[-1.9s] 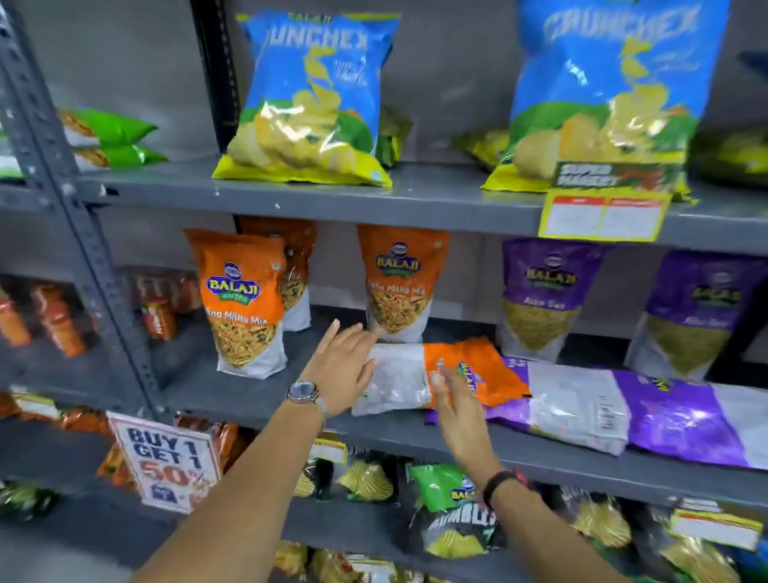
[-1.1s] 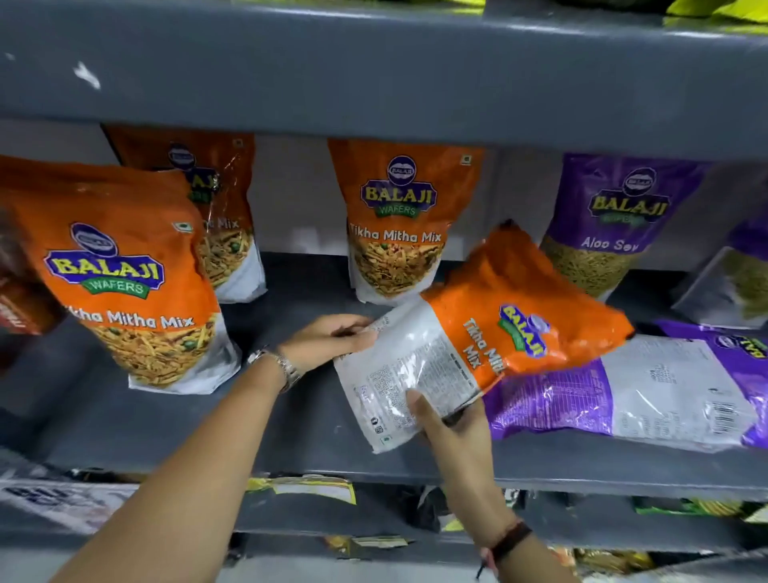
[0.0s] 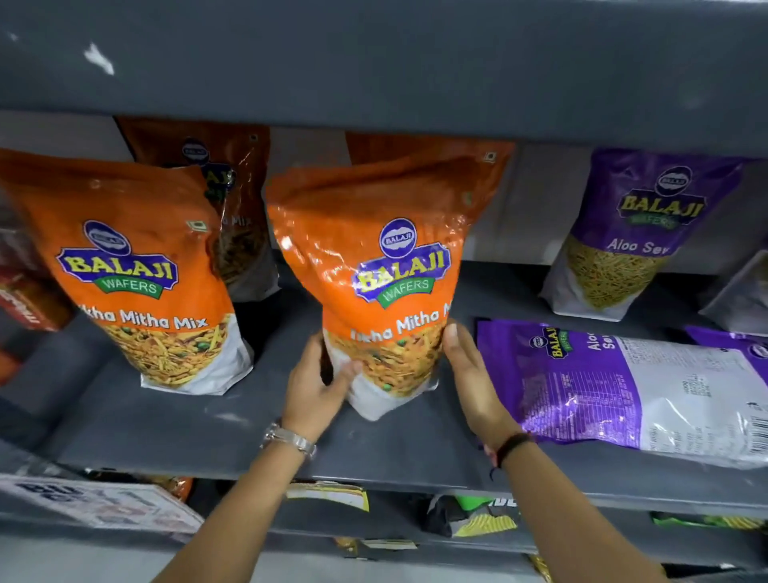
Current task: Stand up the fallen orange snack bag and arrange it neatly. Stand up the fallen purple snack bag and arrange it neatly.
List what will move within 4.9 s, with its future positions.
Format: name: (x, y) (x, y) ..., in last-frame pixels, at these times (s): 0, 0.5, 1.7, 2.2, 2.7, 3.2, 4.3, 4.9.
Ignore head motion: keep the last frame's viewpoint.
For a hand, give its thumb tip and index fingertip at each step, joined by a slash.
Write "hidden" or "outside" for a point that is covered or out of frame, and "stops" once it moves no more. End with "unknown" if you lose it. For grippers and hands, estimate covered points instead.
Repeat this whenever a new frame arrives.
purple Balaji Aloo Sev bag: (624, 391) (624, 391) (617, 295) (644, 313) (623, 296) (660, 300) stops
purple Balaji Aloo Sev bag: (742, 345) (742, 345) (742, 345) (742, 345) (742, 345) (742, 345) outside outside
left hand: (365, 361)/(347, 332) (385, 344)/(343, 319) (555, 330)/(578, 321) (586, 368)/(548, 333) (565, 387)/(552, 343) (698, 383)/(619, 335) outside (758, 380)/(717, 340)
right hand: (440, 332)/(422, 320) (481, 342)/(490, 303) (631, 394)/(632, 344) (707, 387)/(700, 367) (682, 355)/(659, 322) (764, 346)/(757, 303) outside outside

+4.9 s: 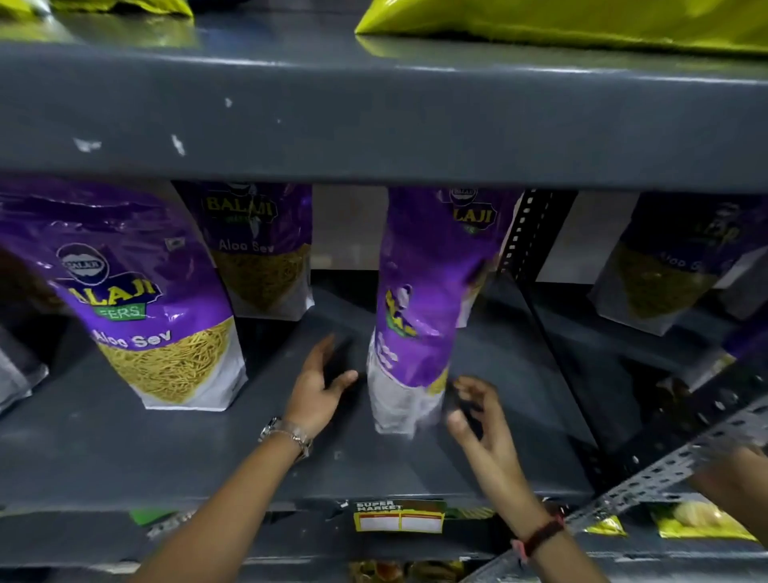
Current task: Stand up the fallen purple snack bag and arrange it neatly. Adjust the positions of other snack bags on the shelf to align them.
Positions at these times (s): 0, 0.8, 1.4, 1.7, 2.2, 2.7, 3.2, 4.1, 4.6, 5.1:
orange Balaji snack bag: (14, 373) (14, 373) (14, 373) (14, 373) (14, 373) (14, 373) (14, 373) outside outside outside
purple Balaji Aloo Sev bag: (130, 298) (130, 298) (130, 298) (130, 298) (158, 300) (197, 334) (194, 344) (2, 364) stops
purple Balaji Aloo Sev bag: (420, 310) (418, 298) (475, 333) (486, 342) stops
left hand: (354, 369)/(335, 333) (380, 407)/(360, 370) (429, 450)/(398, 416) (371, 438)/(335, 386) (163, 405)/(125, 355) (196, 444)/(182, 398) (194, 457)/(177, 411) outside outside outside
right hand: (444, 412)/(452, 380) (422, 410)/(442, 368) (474, 455)/(495, 399) (454, 464)/(478, 430) (195, 415)/(245, 358) (229, 453)/(251, 391) (221, 466)/(263, 403) outside/(18, 368) outside/(14, 399) outside/(19, 413)

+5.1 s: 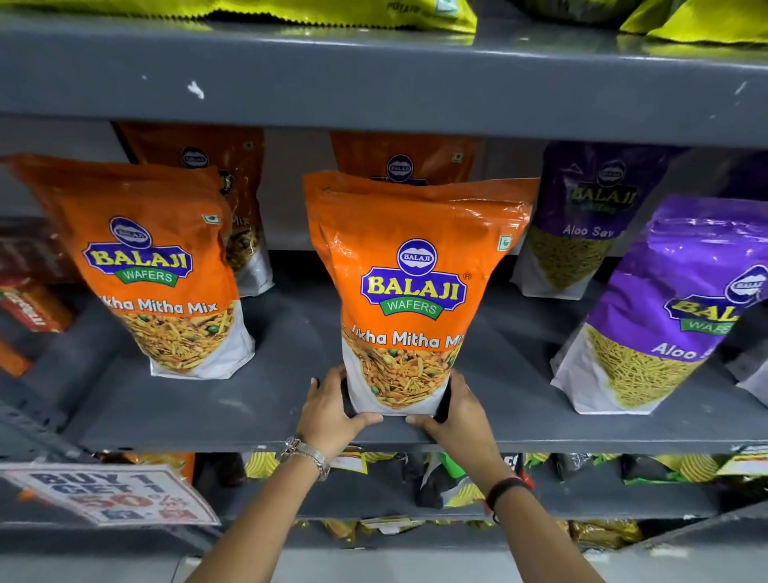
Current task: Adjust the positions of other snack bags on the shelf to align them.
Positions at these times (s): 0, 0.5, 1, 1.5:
orange Balaji snack bag: (150, 269) (150, 269) (181, 275) (179, 289)
left hand: (380, 414)/(347, 374) (314, 401)/(278, 356) (177, 380)/(118, 334) (187, 393)/(148, 345)
right hand: (406, 418)/(432, 373) (400, 399)/(417, 368) (194, 384)/(242, 333) (196, 404)/(236, 360)

